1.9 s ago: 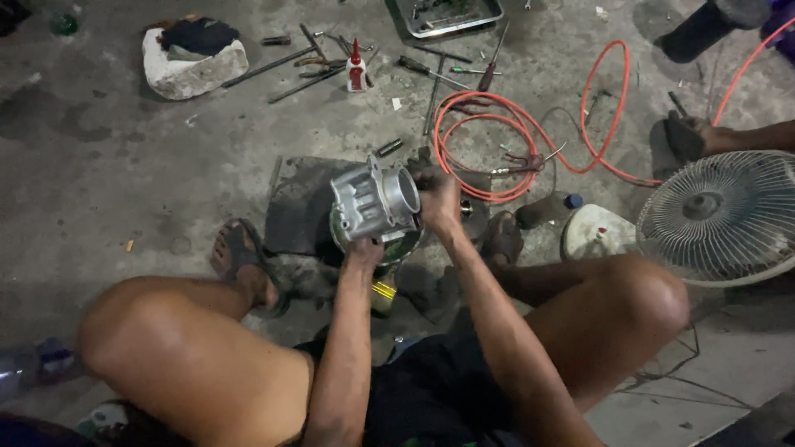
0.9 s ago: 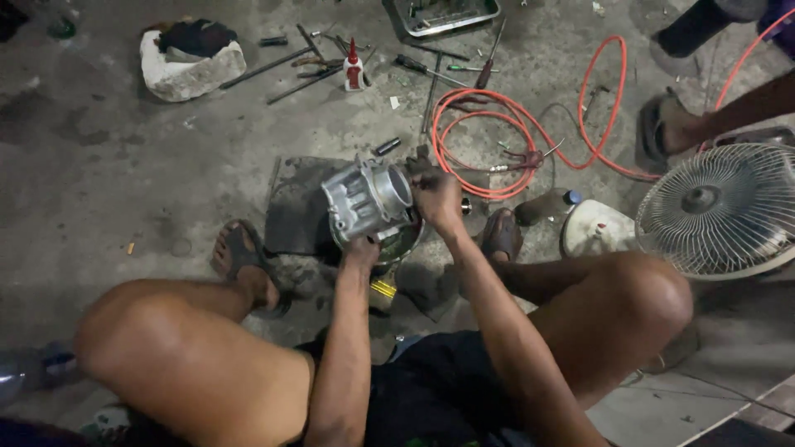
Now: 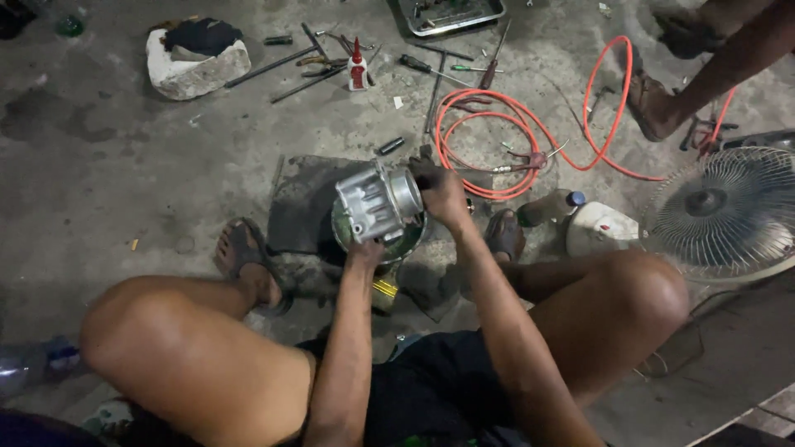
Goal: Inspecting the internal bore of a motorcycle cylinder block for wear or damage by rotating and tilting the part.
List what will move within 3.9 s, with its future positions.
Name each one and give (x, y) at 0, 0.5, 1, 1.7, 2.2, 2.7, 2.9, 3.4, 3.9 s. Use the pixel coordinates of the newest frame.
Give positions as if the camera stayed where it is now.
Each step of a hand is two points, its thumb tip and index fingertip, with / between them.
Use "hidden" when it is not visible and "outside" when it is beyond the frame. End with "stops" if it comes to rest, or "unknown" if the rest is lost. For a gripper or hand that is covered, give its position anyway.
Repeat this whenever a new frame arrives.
left hand: (380, 229)/(379, 220) (363, 222)/(369, 220) (371, 218)/(374, 211) (376, 230)/(365, 203) (375, 225)/(370, 206) (362, 219)/(365, 204) (371, 224)/(365, 201) (365, 217)/(362, 205) (357, 210)/(356, 204)
right hand: (408, 195)/(405, 182) (400, 188)/(402, 177) (405, 199)/(403, 185) (398, 196)/(400, 187) (409, 209)/(405, 195) (394, 202)/(388, 183) (394, 202)/(390, 183) (400, 202)/(398, 173) (403, 203)/(398, 185)

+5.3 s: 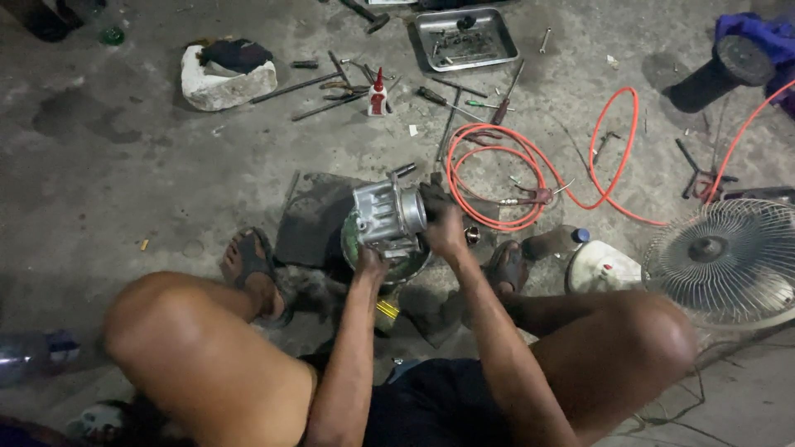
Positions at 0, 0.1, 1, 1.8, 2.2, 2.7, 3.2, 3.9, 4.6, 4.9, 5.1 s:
silver motorcycle cylinder block: (388, 215) (392, 217) (394, 214) (397, 212) (401, 212) (397, 212) (396, 217) (387, 208) (405, 214) stops
left hand: (369, 222)/(381, 220) (370, 222)/(382, 220) (367, 222)/(384, 225) (380, 217)/(391, 217) (373, 222)/(387, 219) (393, 232)/(382, 220) (390, 254)/(377, 234) (390, 239)/(378, 216) (385, 232)/(389, 215) (390, 246)/(388, 247) (395, 241)/(390, 224)
right hand: (415, 221)/(413, 203) (414, 216)/(415, 199) (420, 210)/(419, 192) (422, 208)/(421, 201) (424, 212)/(423, 199) (412, 216)/(417, 196) (418, 218)/(420, 199) (421, 206)/(420, 201) (446, 189)/(442, 190) (425, 207)/(425, 198) (421, 210)/(425, 200)

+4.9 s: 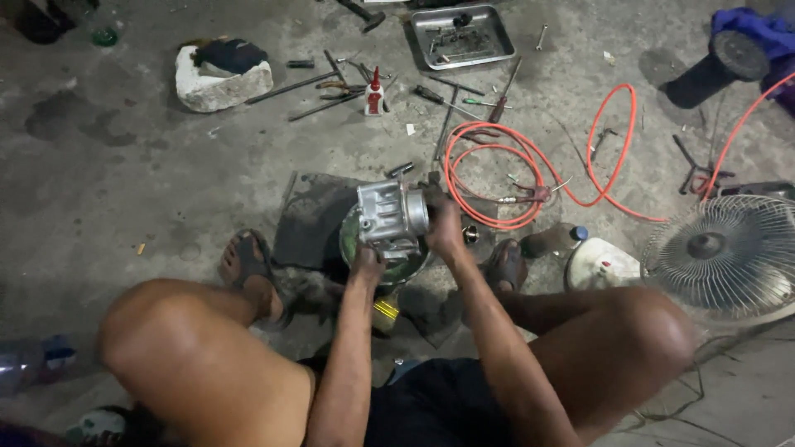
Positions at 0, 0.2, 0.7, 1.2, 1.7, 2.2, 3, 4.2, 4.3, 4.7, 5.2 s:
silver motorcycle cylinder block: (391, 214) (392, 213) (389, 216) (386, 216) (354, 214) (352, 213) (357, 213) (356, 209) (359, 209) (375, 215) (371, 211)
left hand: (380, 250)/(379, 252) (385, 246)/(380, 229) (372, 235)/(378, 232) (361, 236)/(376, 231) (347, 235)/(362, 231) (345, 230)/(360, 224) (347, 231)/(362, 226) (347, 227)/(361, 223) (348, 227)/(362, 222) stops
right hand: (412, 212)/(412, 202) (409, 215)/(413, 204) (427, 213)/(419, 198) (399, 231)/(407, 205) (464, 181)/(467, 183) (458, 186)/(466, 173) (446, 186)/(455, 179) (413, 230)/(414, 224) (411, 229)/(411, 221) (414, 221)/(415, 217) (410, 229)/(411, 216)

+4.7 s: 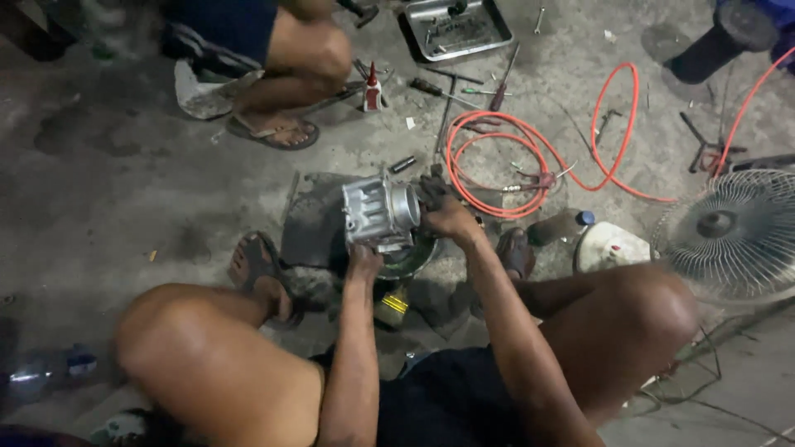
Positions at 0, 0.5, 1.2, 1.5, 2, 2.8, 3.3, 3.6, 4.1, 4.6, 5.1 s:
silver motorcycle cylinder block: (380, 212) (375, 208) (387, 211) (382, 211) (387, 215) (392, 213) (394, 215) (404, 215) stops
left hand: (357, 224)/(372, 218) (358, 222)/(372, 215) (361, 223)/(376, 215) (360, 223)/(375, 215) (361, 221)/(376, 213) (387, 240)/(374, 224) (381, 227)/(382, 223) (376, 218)/(388, 219) stops

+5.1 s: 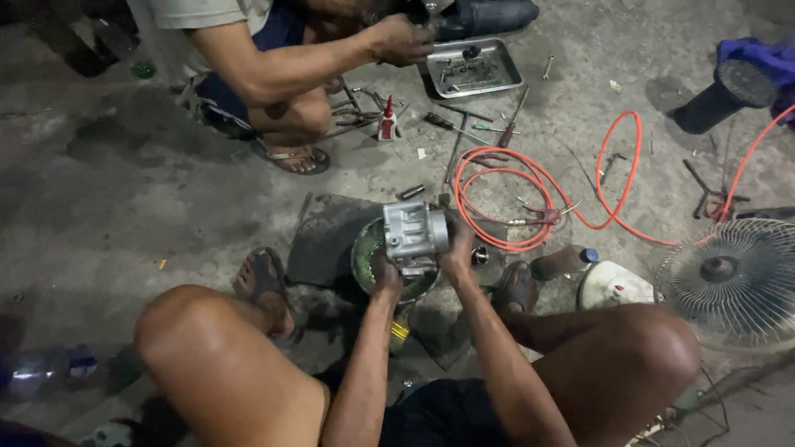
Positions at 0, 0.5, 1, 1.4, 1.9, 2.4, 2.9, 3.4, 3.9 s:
silver motorcycle cylinder block: (414, 233) (392, 227) (393, 225) (401, 232) (403, 227) (411, 231) stops
left hand: (386, 242)/(396, 242) (379, 241)/(389, 238) (379, 238)/(387, 234) (378, 239)/(386, 234) (371, 235)/(389, 231) (382, 238)/(385, 229) (377, 237)/(393, 232) stops
right hand: (436, 245)/(436, 220) (461, 204)/(471, 199) (425, 233)/(428, 221) (428, 233)/(428, 221) (432, 239)/(430, 228) (435, 242)/(428, 229) (430, 240)/(432, 218) (435, 244)/(430, 226) (429, 248)/(425, 230)

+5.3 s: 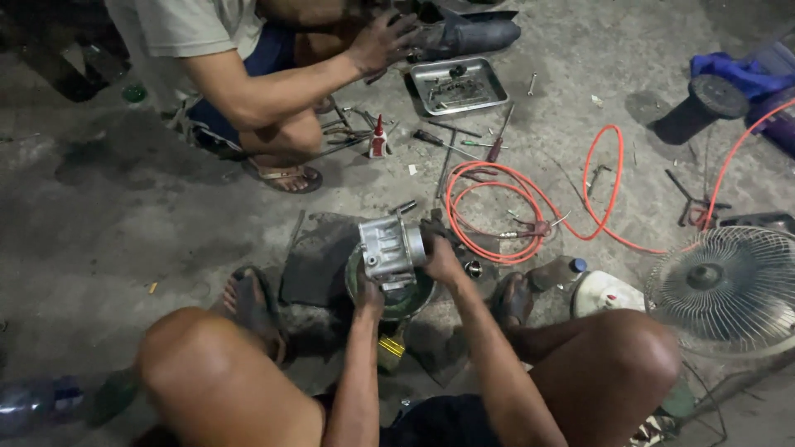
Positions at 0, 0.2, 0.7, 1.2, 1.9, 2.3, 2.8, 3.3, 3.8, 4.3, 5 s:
left hand: (358, 253)/(369, 249) (366, 257)/(373, 248) (368, 250)/(374, 248) (364, 255)/(371, 254) (366, 255)/(377, 250) (363, 252)/(373, 247) (365, 259)/(377, 251) (369, 262)/(382, 255) (371, 267)/(380, 258) (372, 262)/(377, 257) (395, 272)/(400, 273)
right hand: (412, 257)/(409, 244) (414, 265)/(408, 254) (413, 267)/(411, 251) (406, 264)/(406, 255) (412, 258)/(412, 247) (419, 258)/(418, 249) (415, 262)/(416, 251) (421, 254)/(418, 241) (421, 257)/(418, 244) (424, 255)/(423, 250) (420, 249)/(425, 234)

